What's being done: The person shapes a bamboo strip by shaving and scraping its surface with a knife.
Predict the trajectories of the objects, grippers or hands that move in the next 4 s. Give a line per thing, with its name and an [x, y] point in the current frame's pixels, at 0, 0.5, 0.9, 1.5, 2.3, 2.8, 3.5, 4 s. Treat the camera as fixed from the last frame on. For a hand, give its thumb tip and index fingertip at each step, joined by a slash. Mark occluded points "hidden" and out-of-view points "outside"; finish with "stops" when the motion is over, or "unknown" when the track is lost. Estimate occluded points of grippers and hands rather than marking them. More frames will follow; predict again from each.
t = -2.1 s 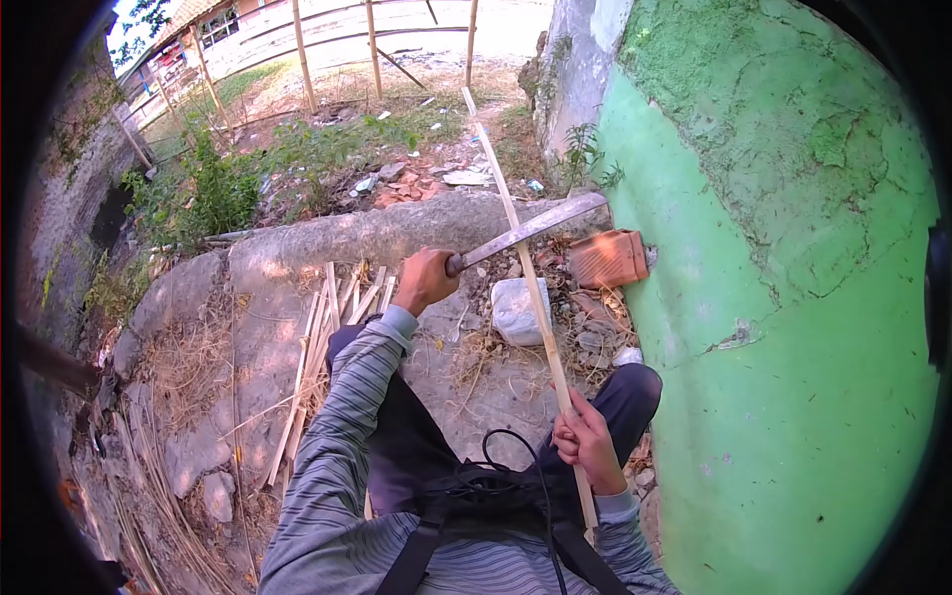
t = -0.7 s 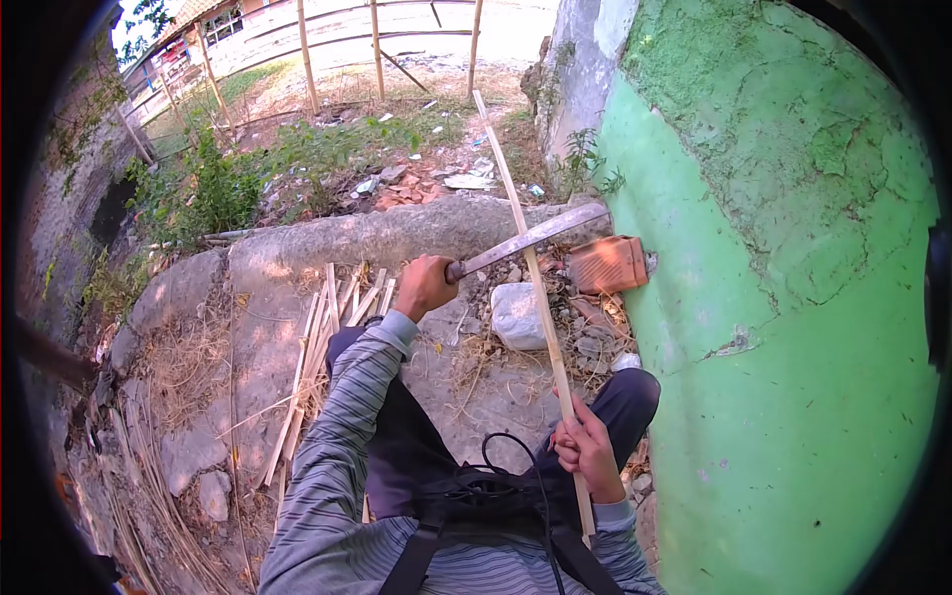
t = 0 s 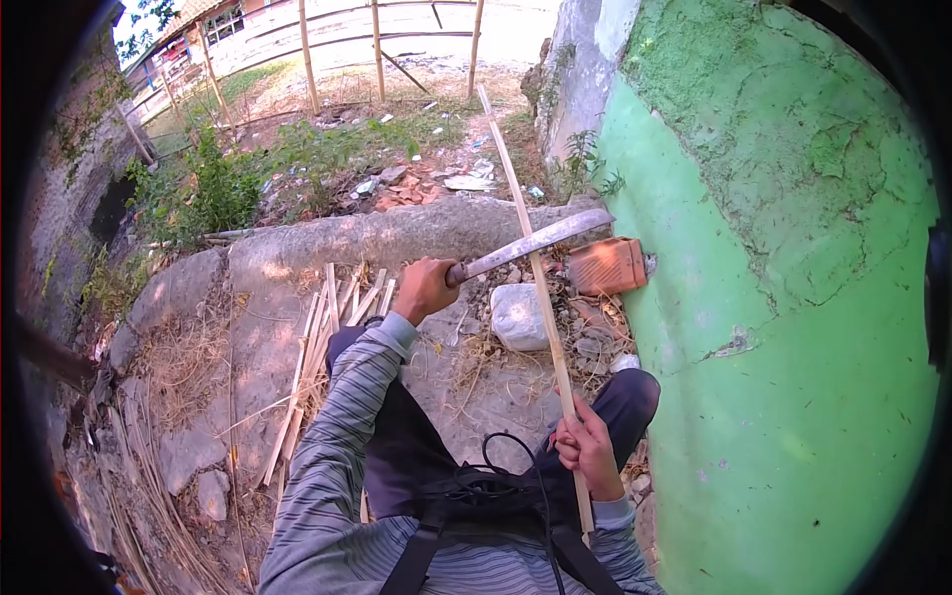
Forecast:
long machete knife: [519, 248] [546, 301] [517, 245] [541, 281] [543, 276] [537, 266] [502, 232] [501, 289]
long pale bamboo strip: [543, 295] [547, 280] [537, 295] [543, 280] [547, 288] [548, 291] [532, 308] [532, 359]
left hand: [454, 279]/[452, 275] [468, 316]/[472, 305] [456, 285]/[454, 281] [465, 308]/[470, 298] [469, 303]/[471, 294] [465, 298]/[468, 288] [446, 270]/[444, 267] [445, 319]/[443, 315]
right hand: [570, 419]/[562, 393] [566, 397]/[560, 372] [564, 425]/[556, 395] [562, 395]/[564, 368] [564, 409]/[565, 383] [565, 418]/[565, 392] [566, 442]/[564, 415] [559, 448]/[552, 425]

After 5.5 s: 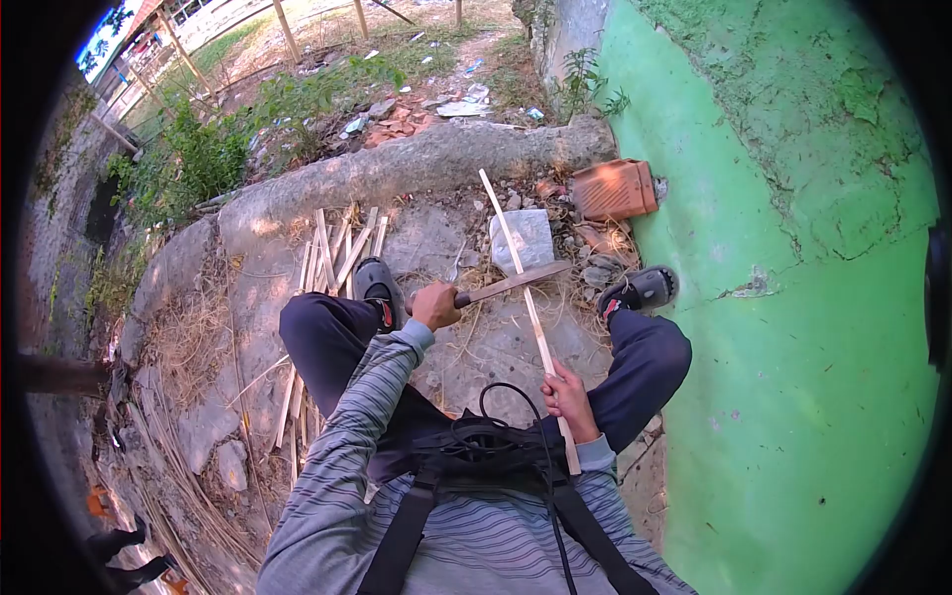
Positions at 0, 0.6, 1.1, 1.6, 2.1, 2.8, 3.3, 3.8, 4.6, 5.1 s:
long machete knife: [504, 284] [516, 296] [528, 300] [538, 311] [521, 289] [520, 288] [504, 281] [504, 273] [526, 269] [526, 278]
long pale bamboo strip: [531, 309] [528, 308] [535, 308] [535, 309] [529, 320] [530, 316] [526, 322] [536, 321] [560, 298] [550, 317]
left hand: [454, 308]/[451, 303] [466, 321]/[464, 317] [477, 326]/[476, 321] [484, 336]/[485, 330] [476, 321]/[476, 317] [474, 322]/[472, 316] [465, 318]/[461, 313] [461, 310]/[456, 303] [481, 310]/[477, 303] [477, 311]/[477, 305]
right hand: [547, 377]/[547, 357] [542, 377]/[545, 356] [548, 378]/[550, 357] [547, 380]/[550, 359] [549, 392]/[550, 369] [551, 383]/[551, 361] [550, 395]/[551, 372] [566, 400]/[563, 376] [582, 384]/[577, 361] [575, 376]/[555, 362]

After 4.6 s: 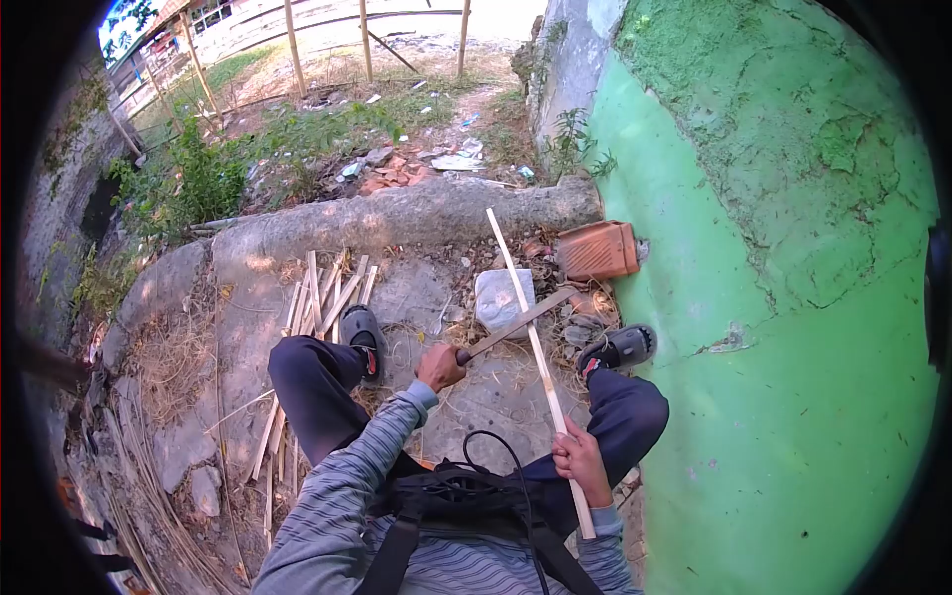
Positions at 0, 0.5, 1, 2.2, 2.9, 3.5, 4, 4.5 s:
long machete knife: [509, 327] [508, 337] [511, 355] [509, 329] [523, 327] [492, 314] [438, 311] [499, 308]
long pale bamboo strip: [540, 357] [530, 375] [524, 376] [535, 366] [540, 350] [524, 375] [550, 369] [556, 347]
left hand: [464, 365]/[460, 358] [460, 366]/[460, 360] [459, 380]/[458, 375] [465, 362]/[462, 358] [470, 359]/[465, 357] [449, 355]/[449, 348] [432, 348]/[428, 353] [460, 354]/[452, 352]
right hand: [559, 437]/[555, 416] [552, 429]/[533, 416] [547, 433]/[528, 422] [561, 444]/[555, 420] [559, 443]/[559, 413] [555, 466]/[553, 434] [578, 486]/[577, 454] [565, 451]/[565, 429]

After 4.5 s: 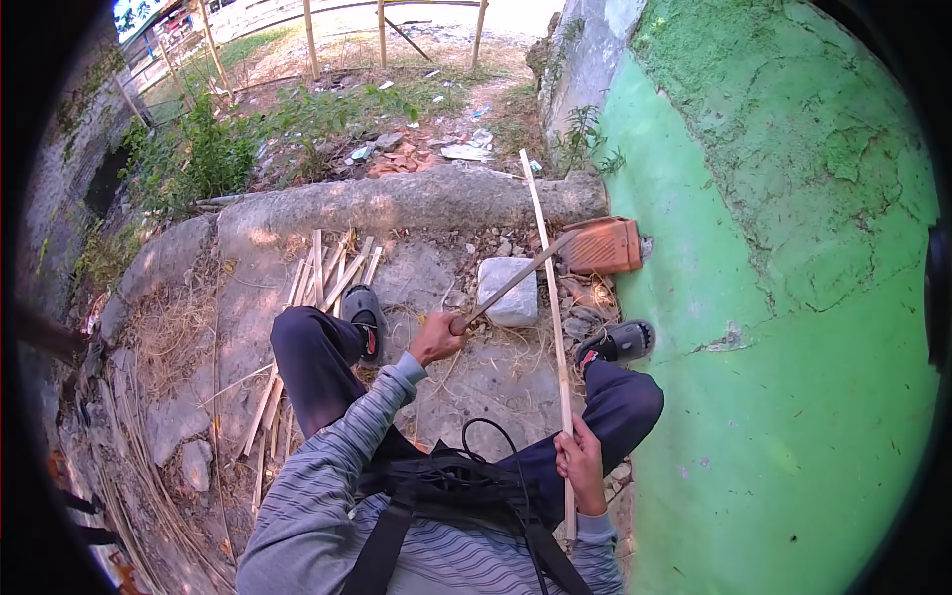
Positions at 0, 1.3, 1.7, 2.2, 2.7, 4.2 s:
long machete knife: [503, 290] [500, 302] [509, 300] [505, 295] [514, 305] [496, 316]
long pale bamboo strip: [558, 330] [530, 315] [555, 280] [569, 268] [581, 274] [501, 317]
left hand: [462, 334]/[454, 332] [461, 343]/[458, 340] [468, 338]/[459, 339] [466, 340]/[462, 337] [473, 342]/[462, 342] [459, 353]/[451, 351]
right hand: [561, 434]/[562, 413] [544, 399]/[548, 371] [599, 376]/[601, 349] [618, 354]/[617, 327] [627, 362]/[631, 350] [521, 405]/[516, 395]

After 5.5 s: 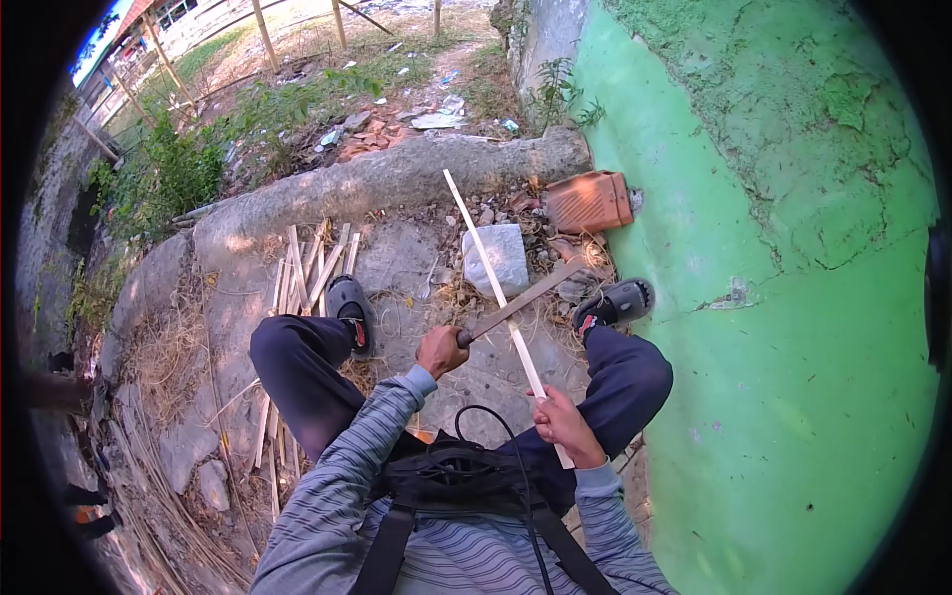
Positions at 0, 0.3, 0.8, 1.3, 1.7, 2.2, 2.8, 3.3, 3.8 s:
long machete knife: [512, 306] [516, 306] [490, 275] [480, 262] [474, 260] [493, 271] [469, 254] [469, 252] [443, 246]
long pale bamboo strip: [506, 309] [507, 303] [511, 309] [514, 301] [504, 301] [518, 299] [524, 311] [529, 306] [523, 320]
left hand: [463, 345]/[462, 339] [464, 343]/[461, 341] [449, 323]/[445, 321] [444, 314]/[442, 314] [439, 312]/[434, 312] [443, 311]/[441, 309] [433, 307]/[430, 304] [427, 302]/[426, 295] [408, 298]/[405, 293]
right hand: [538, 399]/[526, 393] [541, 399]/[528, 391] [555, 418]/[542, 410] [563, 423]/[550, 415] [562, 434]/[550, 428] [575, 433]/[563, 425] [584, 452]/[571, 445] [596, 450]/[584, 442] [603, 470]/[587, 460]

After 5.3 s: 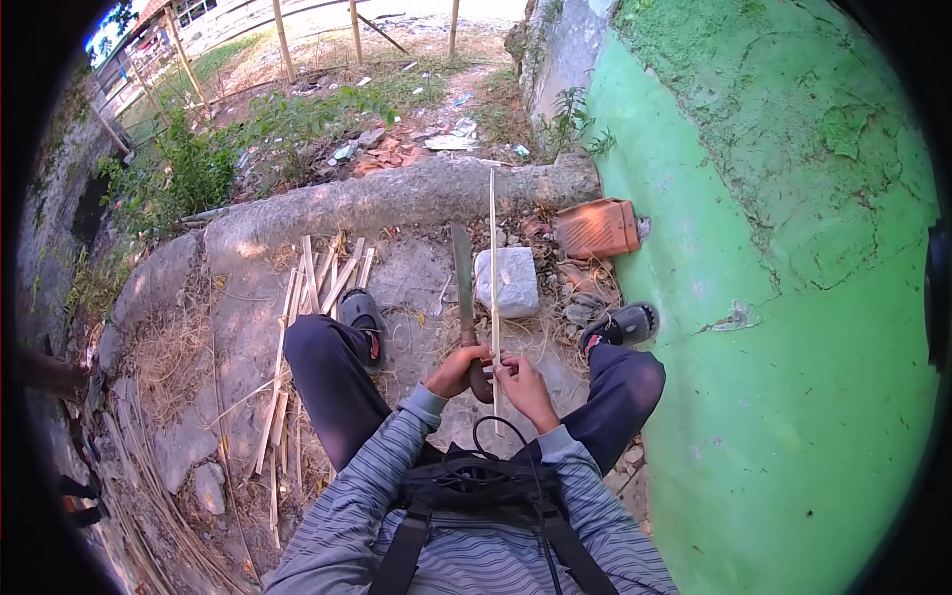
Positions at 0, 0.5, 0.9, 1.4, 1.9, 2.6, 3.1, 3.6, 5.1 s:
long machete knife: [467, 305] [455, 316] [451, 297] [502, 285] [512, 321] [518, 322] [565, 293] [640, 283] [603, 331]
long pale bamboo strip: [495, 300] [513, 303] [540, 302] [498, 307] [486, 326] [484, 322] [479, 321] [441, 265] [410, 262]
left hand: [490, 351]/[499, 351] [477, 353]/[486, 351] [478, 332]/[485, 339] [513, 358]/[518, 347] [504, 370]/[500, 367] [513, 367]/[507, 360] [500, 360]/[487, 344] [426, 258]/[448, 275] [258, 176]/[309, 181]
right hand: [497, 371]/[503, 366] [515, 379]/[513, 371] [557, 409]/[550, 395] [514, 386]/[506, 374] [512, 355]/[503, 362] [508, 342]/[497, 347] [558, 313]/[547, 309] [627, 325]/[618, 319] [583, 382]/[585, 377]

